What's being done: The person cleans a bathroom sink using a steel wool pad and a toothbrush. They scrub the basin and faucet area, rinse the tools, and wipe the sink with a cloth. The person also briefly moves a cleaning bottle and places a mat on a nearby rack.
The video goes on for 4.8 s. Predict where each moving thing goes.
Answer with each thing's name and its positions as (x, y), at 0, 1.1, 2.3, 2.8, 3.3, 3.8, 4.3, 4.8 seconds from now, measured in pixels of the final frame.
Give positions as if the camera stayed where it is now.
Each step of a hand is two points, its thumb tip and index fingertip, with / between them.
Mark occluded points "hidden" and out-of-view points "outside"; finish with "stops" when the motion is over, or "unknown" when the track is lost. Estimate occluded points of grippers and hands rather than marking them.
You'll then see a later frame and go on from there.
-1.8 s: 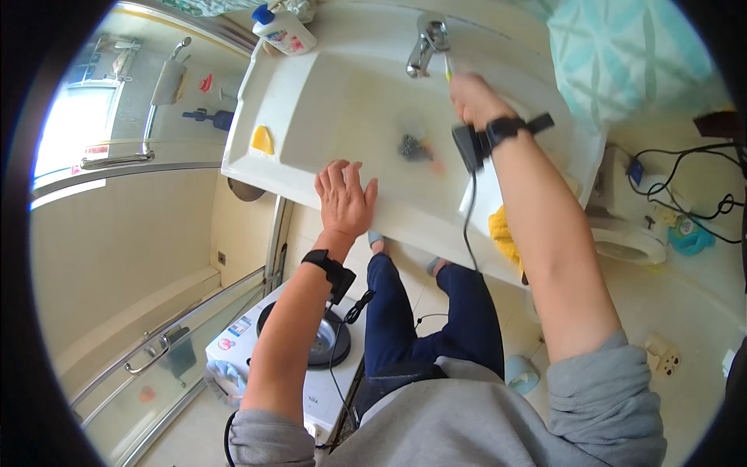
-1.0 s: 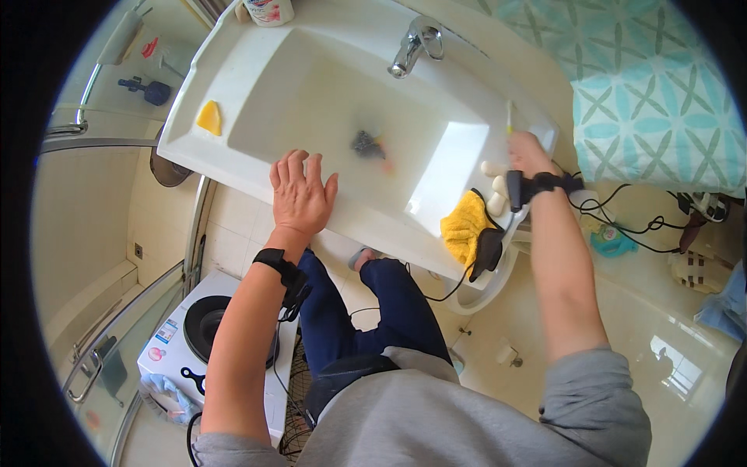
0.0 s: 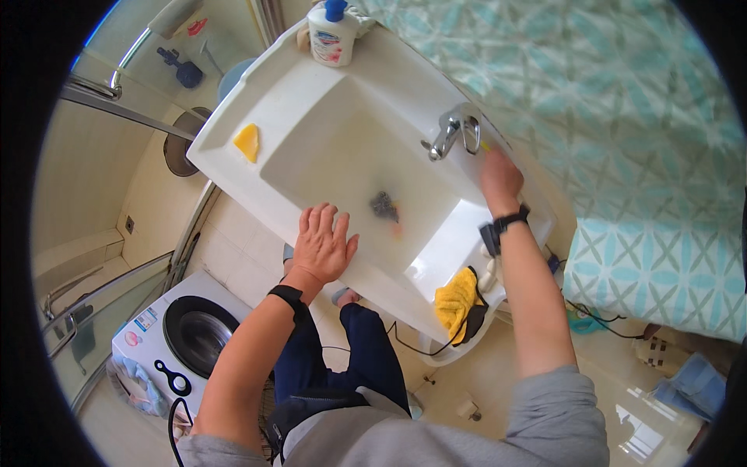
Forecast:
yellow-green and white toothbrush: (486, 148) (420, 169) hidden (420, 134) (288, 136) (291, 30) (296, 29) (145, 74)
white bottle with blue pump: (333, 35) (333, 35) (333, 35) (333, 35) (333, 35) (340, 42) (342, 43) (298, 85)
bundle of white and beige cloths: (360, 19) (360, 19) (360, 19) (360, 19) (360, 19) (337, 22) (353, 33) (181, 59)
left hand: (352, 238)/(345, 215) (309, 212)/(307, 195) (307, 218)/(309, 196) (305, 215)/(310, 195) (297, 117)/(305, 134) (292, 50)/(295, 21) (326, 47)/(333, 34) (159, 79)/(169, 71)
right hand: (487, 152)/(490, 155) (413, 170)/(406, 175) (426, 118)/(428, 119) (414, 135)/(410, 138) (287, 143)/(302, 155) (335, 61)/(372, 36) (337, 54)/(374, 41) (294, 107)/(340, 83)

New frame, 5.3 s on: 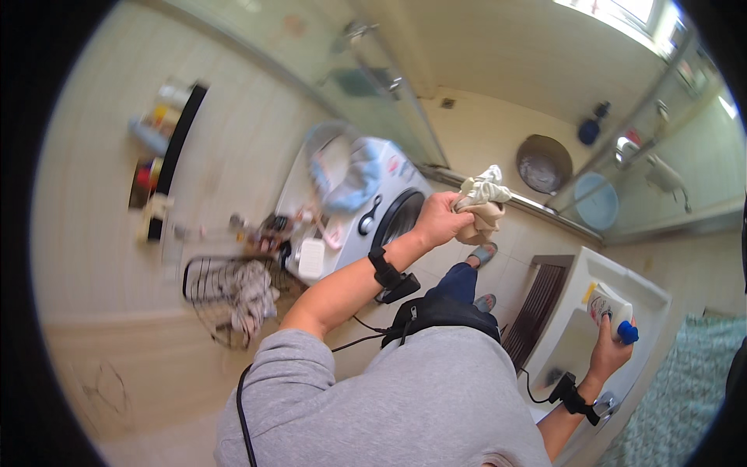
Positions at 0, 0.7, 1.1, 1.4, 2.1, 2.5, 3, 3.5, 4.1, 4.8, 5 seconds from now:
yellow-green and white toothbrush: (483, 169) (232, 172) (292, 187) (282, 187) (434, 175) (586, 328) (629, 353) (624, 322) (636, 319) (620, 322) (604, 339)
white bottle with blue pump: (610, 312) (530, 215) (365, 139) (332, 145) (338, 154) (338, 154) hidden hidden hidden hidden hidden
bundle of white and beige cloths: (482, 203) (253, 155) (309, 182) (308, 178) (308, 178) (308, 178) hidden hidden hidden hidden hidden
left hand: (470, 215)/(472, 209) (247, 161)/(249, 164) (303, 181)/(300, 189) (286, 173)/(284, 178) (422, 149)/(437, 154) (583, 301)/(583, 298) (605, 260)/(611, 248) (601, 264)/(608, 256) (600, 265)/(607, 257) (602, 266)/(611, 258) (597, 279)/(613, 272)
right hand: (609, 317)/(628, 313) (530, 225)/(549, 201) (371, 155)/(378, 134) (334, 160)/(341, 147) (460, 182)/(444, 197) (584, 334)/(593, 323) (622, 353)/(627, 349) (625, 330)/(629, 323) (633, 329)/(640, 322) (613, 330)/(620, 326) (596, 344)/(599, 345)

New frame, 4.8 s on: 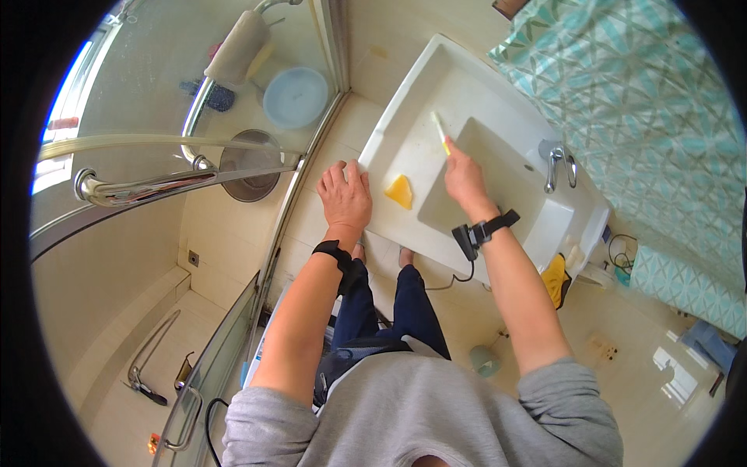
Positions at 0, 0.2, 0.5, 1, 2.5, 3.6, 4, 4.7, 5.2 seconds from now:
yellow-green and white toothbrush: (446, 144) (464, 176) (440, 199) (440, 214) (587, 209) (562, 224) (588, 192) stops
yellow wedge of soap: (399, 191) (399, 191) (401, 199) (395, 188) (573, 211) (584, 224) stops
steel wool pad: (499, 217) (499, 217) (499, 217) (499, 217) (499, 217) (499, 217) (499, 217) (456, 162) (428, 128)
left hand: (364, 177)/(354, 160) (380, 189)/(373, 163) (390, 199)/(402, 176) (382, 190)/(382, 182) (437, 240)/(433, 220) (408, 210)/(409, 202) (390, 194)/(394, 177) stops
right hand: (454, 157)/(452, 140) (467, 189)/(469, 178) (439, 211)/(442, 205) (437, 226)/(442, 219) (573, 208)/(577, 206) (558, 225)/(559, 220) (532, 213)/(534, 201) (456, 178)/(456, 162) (414, 150)/(424, 116)

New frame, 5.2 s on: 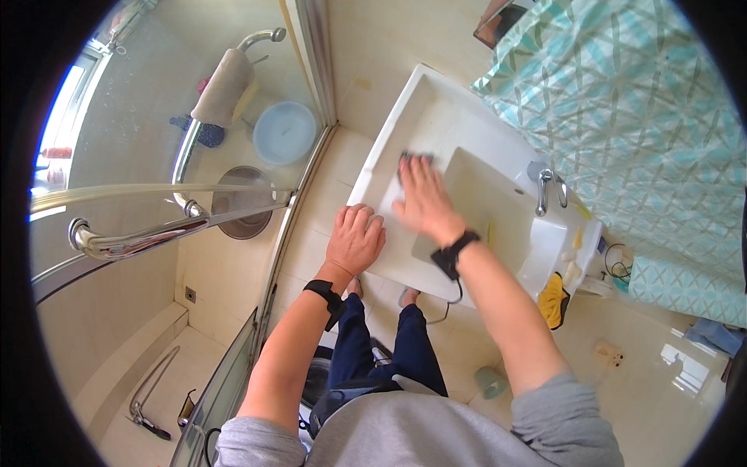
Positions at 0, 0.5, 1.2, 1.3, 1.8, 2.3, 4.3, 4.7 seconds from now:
steel wool pad: (416, 161) (409, 131) (498, 130) (509, 129) (482, 105) (469, 84) (484, 71) (436, 31)
right hand: (403, 184)/(411, 149) (388, 153)/(409, 123) (484, 142)/(502, 123) (494, 138)/(511, 124) (472, 105)/(477, 96) (469, 84)/(476, 89) (491, 64)/(482, 69) (437, 32)/(432, 44)

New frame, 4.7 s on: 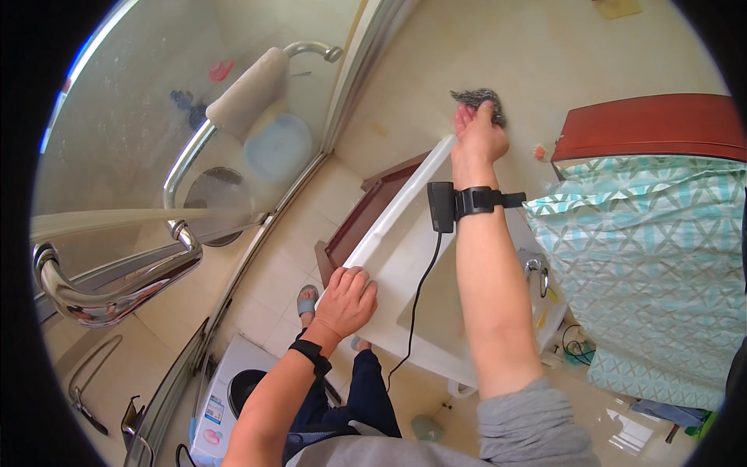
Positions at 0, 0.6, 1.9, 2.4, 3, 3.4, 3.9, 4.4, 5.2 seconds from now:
steel wool pad: (480, 105) (495, 173) (404, 190) (432, 166) (418, 229) (457, 245) (459, 281) (443, 237) (435, 283)
left hand: (371, 295)/(372, 285) (371, 293)/(373, 284) (370, 291)/(372, 280) (374, 291)/(373, 279) (387, 288)/(374, 279) (383, 288)/(373, 277) (371, 285)/(363, 273) stops
right hand: (479, 106)/(469, 115) (486, 180)/(496, 172) (399, 194)/(400, 184) (433, 170)/(433, 154) (419, 236)/(417, 219) (451, 244)/(451, 244) (453, 287)/(459, 273) (457, 264)/(459, 252) (443, 284)/(441, 278)

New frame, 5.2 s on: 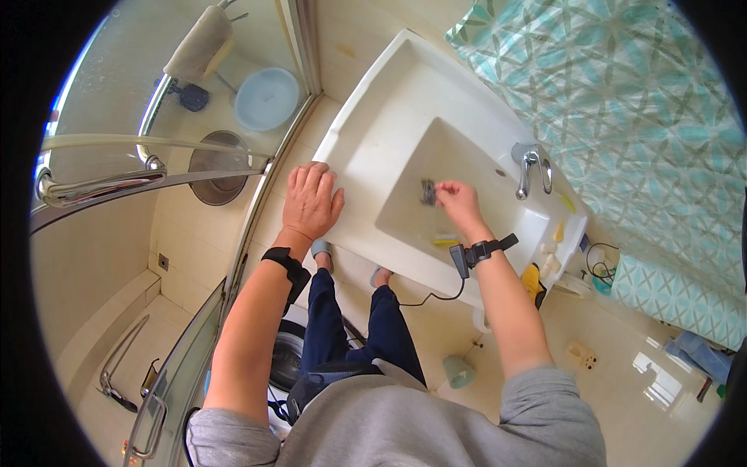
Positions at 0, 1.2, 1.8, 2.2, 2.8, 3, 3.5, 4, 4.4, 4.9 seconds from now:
steel wool pad: (430, 193) (502, 126) (509, 111) (443, 53) (453, 58) (408, 30) (433, 42) (418, 34) (392, 59) (351, 104)
left hand: (340, 191)/(333, 175) (340, 193)/(336, 179) (342, 194)/(338, 181) (342, 195)/(338, 183) (344, 192)/(337, 182) (341, 191)/(336, 180) (343, 193)/(336, 181) (342, 192)/(335, 179) (338, 189)/(331, 179) (283, 188)/(277, 181)
right hand: (437, 192)/(435, 187) (472, 129)/(499, 123) (481, 114)/(510, 108) (440, 75)/(448, 57) (449, 72)/(448, 57) (414, 45)/(408, 33) (431, 54)/(431, 48) (422, 48)/(415, 34) (387, 57)/(380, 53) (354, 121)/(346, 106)

